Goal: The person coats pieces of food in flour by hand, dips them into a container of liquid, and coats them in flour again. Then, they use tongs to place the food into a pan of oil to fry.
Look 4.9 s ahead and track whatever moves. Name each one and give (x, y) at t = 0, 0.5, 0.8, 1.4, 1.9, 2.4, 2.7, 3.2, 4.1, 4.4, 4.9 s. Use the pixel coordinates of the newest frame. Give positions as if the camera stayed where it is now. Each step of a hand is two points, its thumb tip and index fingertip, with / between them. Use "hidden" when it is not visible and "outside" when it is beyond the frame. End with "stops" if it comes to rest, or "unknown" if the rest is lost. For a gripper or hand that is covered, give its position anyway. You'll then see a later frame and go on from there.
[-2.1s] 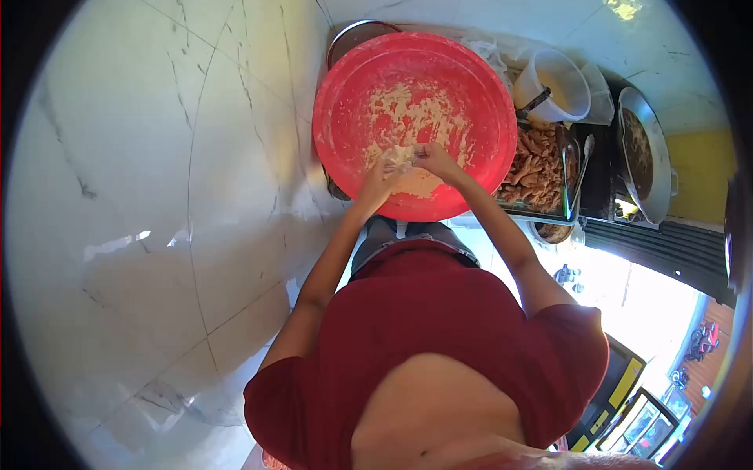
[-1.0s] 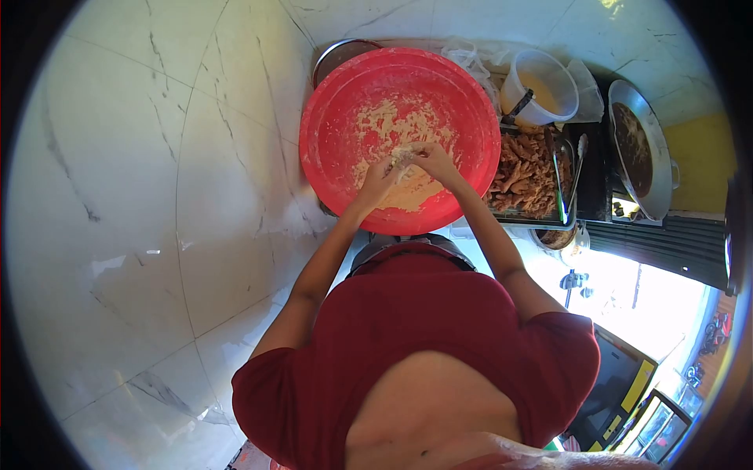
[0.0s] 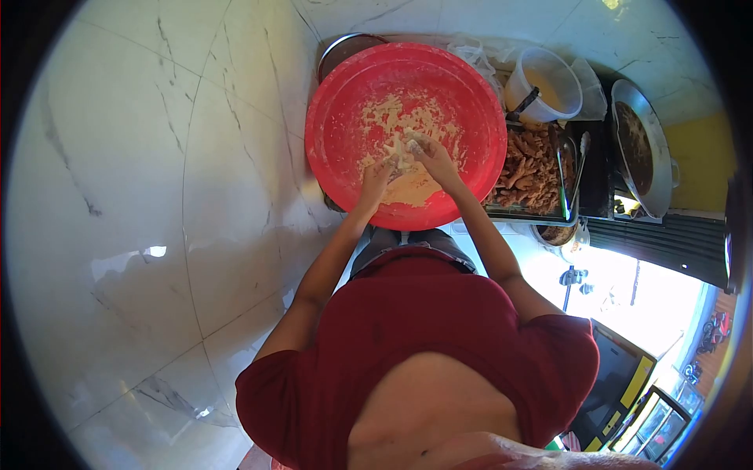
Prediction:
flour-coated food piece: (401, 153) (402, 154) (399, 152) (398, 132) hidden hidden hidden hidden hidden hidden hidden
flour-coated food piece: hidden hidden hidden hidden hidden (402, 180) (401, 147) (385, 158) (404, 134) (397, 139) (378, 170)
left hand: (394, 157)/(403, 157) (402, 168)/(408, 163) (392, 168)/(400, 166) (350, 170)/(350, 161) (354, 173)/(354, 166) stops
right hand: (409, 148)/(406, 134) (408, 148)/(403, 148) (405, 149)/(400, 153) (396, 142)/(393, 135) (399, 172)/(402, 169) (403, 188)/(398, 177) (397, 151)/(404, 148) (384, 165)/(391, 155) (402, 140)/(406, 135) (396, 141)/(397, 135) (381, 175)/(378, 176)

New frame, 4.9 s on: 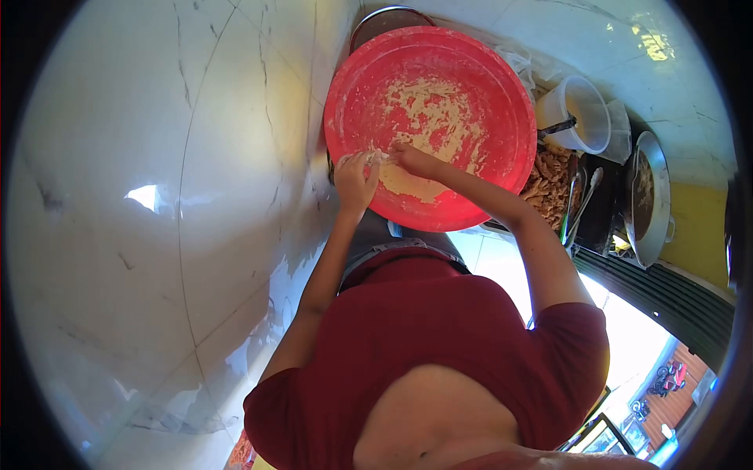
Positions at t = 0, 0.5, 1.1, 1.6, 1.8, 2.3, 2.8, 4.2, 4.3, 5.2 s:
flour-coated food piece: (392, 154) (407, 176) (428, 151) (432, 158) (431, 161) (427, 153) (429, 156) (415, 151) stops
left hand: (378, 159)/(372, 154) (381, 160)/(376, 152) (418, 152)/(423, 150) (441, 172)/(444, 168) (429, 169)/(431, 169) (424, 167)/(426, 166) (425, 168)/(428, 170) (407, 168)/(410, 166) (410, 167)/(417, 164) (405, 148)/(408, 134)
right hand: (394, 161)/(390, 160) (412, 185)/(412, 187) (446, 155)/(446, 140) (437, 153)/(431, 142) (438, 155)/(429, 149) (437, 149)/(426, 143) (435, 152)/(428, 152) (422, 153)/(412, 143) (426, 151)/(417, 139) (417, 165)/(409, 150)

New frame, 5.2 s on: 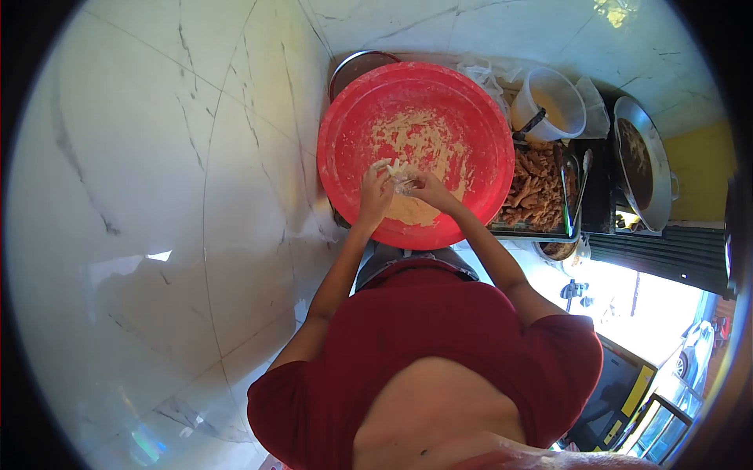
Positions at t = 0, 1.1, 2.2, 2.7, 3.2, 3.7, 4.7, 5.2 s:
black metal tongs: (534, 120) (534, 120) (553, 108) (559, 109) (534, 132) (563, 187) (587, 197) (549, 196)
left hand: (390, 179)/(391, 166) (428, 183)/(426, 175) (518, 181)/(495, 151) (522, 180)/(495, 148) (538, 143)/(545, 151) (574, 209)/(573, 204) (601, 210)/(600, 212) (555, 207)/(551, 199)
right hand: (404, 192)/(395, 179) (526, 140)/(529, 128) (553, 116)/(561, 101) (560, 114)/(568, 102) (544, 192)/(546, 166) (569, 263)/(585, 245) (620, 228)/(623, 229) (600, 250)/(589, 242)

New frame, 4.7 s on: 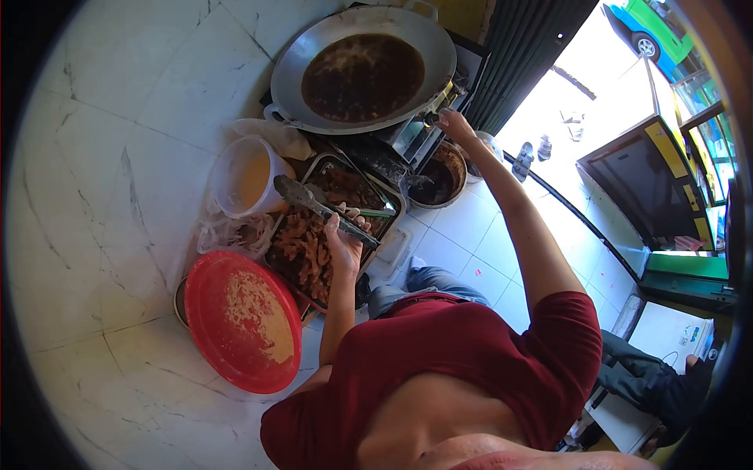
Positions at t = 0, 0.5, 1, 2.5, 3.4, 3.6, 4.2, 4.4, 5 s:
black metal tongs: (325, 210) (315, 245) (232, 352) (209, 320) (211, 297) (236, 301) (240, 302) (225, 312) (204, 210)
small floured food strip: hidden hidden hidden hidden hidden hidden (233, 303) (215, 312) (190, 207)
left hand: (331, 215)/(344, 204) (315, 260)/(318, 245) (238, 349)/(237, 335) (238, 375)/(240, 370) (239, 346)/(243, 341) (249, 368)/(250, 365) (250, 369)/(253, 366) (248, 369)/(251, 366) (237, 311)/(238, 306)
right hand: (435, 124)/(441, 118) (372, 246)/(369, 241) (270, 357)/(254, 329) (225, 317)/(223, 300) (230, 297)/(229, 274) (253, 301)/(252, 284) (256, 300)/(257, 289) (243, 313)/(244, 300) (223, 214)/(233, 193)

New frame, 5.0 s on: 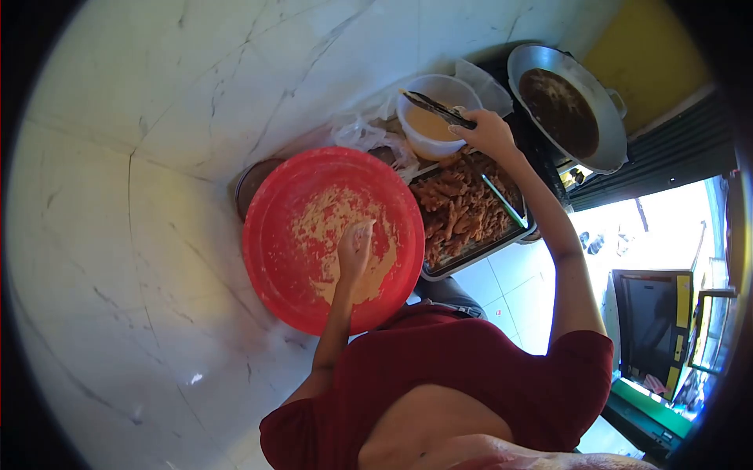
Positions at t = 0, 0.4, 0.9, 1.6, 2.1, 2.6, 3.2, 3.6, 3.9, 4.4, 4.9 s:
black metal tongs: (440, 110) (439, 121) (446, 102) (451, 108) (454, 135) (454, 134) (454, 130) (380, 208) (364, 270) (348, 242) (334, 201)
small floured food strip: (406, 94) (426, 123) (422, 100) (418, 98) (424, 128) (423, 127) (426, 122) (349, 206) (347, 275) (352, 282) (352, 282)
left hand: (369, 229)/(370, 223) (417, 178)/(412, 162) (409, 179)/(410, 168) (410, 178)/(412, 172) (410, 179)/(412, 173) (410, 179)/(413, 175) (412, 179)/(413, 171) (321, 263)/(314, 253) (300, 303)/(292, 296) (303, 306)/(301, 301) (303, 306)/(303, 301)
right hand: (453, 130)/(463, 120) (452, 128)/(454, 118) (462, 115)/(466, 106) (468, 128)/(473, 119) (471, 153)/(475, 141) (472, 151)/(474, 136) (471, 147)/(478, 135) (404, 221)/(402, 197) (389, 272)/(380, 255) (371, 246)/(364, 230) (351, 197)/(347, 189)

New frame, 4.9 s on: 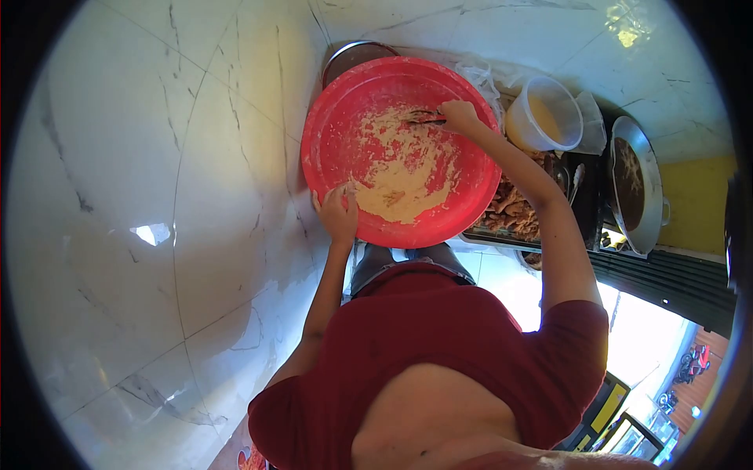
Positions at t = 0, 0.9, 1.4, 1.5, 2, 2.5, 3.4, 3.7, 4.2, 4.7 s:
black metal tongs: (427, 117) (465, 131) (560, 116) (550, 116) (561, 110) (547, 116) (559, 124) (561, 122) (558, 129) (481, 146)
small floured food strip: (407, 117) (428, 113) (550, 100) (541, 105) (550, 94) (541, 107) (548, 108) (550, 106) (547, 115) (452, 138)
left hand: (351, 189)/(350, 185) (359, 180)/(360, 180) (516, 138)/(516, 130) (525, 140)/(526, 128) (514, 142)/(519, 134) stops
right hand: (445, 125)/(445, 116) (478, 152)/(482, 133) (567, 133)/(575, 127) (558, 133)/(565, 126) (571, 130)/(575, 123) (554, 131)/(559, 126) (570, 143)/(573, 137) (570, 142)/(574, 135) (565, 148)/(572, 143) (501, 166)/(503, 145)

